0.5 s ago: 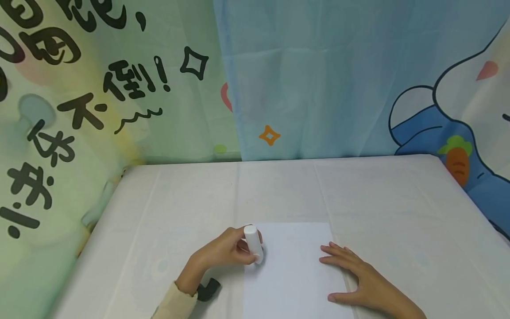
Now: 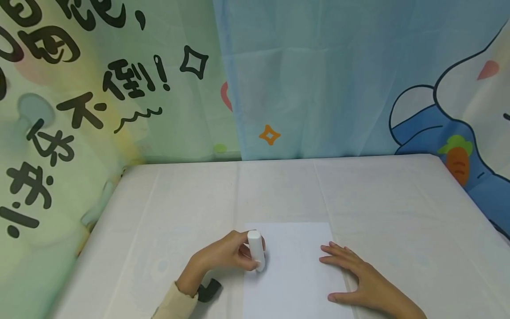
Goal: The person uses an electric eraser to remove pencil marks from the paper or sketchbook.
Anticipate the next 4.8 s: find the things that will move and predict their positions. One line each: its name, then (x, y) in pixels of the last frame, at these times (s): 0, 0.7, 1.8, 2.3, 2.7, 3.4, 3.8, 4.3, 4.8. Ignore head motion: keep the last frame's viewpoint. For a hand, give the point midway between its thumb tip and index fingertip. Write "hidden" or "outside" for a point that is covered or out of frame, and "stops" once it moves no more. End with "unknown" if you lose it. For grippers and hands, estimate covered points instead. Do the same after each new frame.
white electric eraser: (257, 250) (256, 247) (250, 232) (250, 230) (250, 233) (251, 234) (253, 241) (255, 246) (236, 229)
left hand: (276, 252) (276, 249) (274, 234) (273, 232) (273, 235) (272, 236) (274, 245) (275, 247) (257, 225)

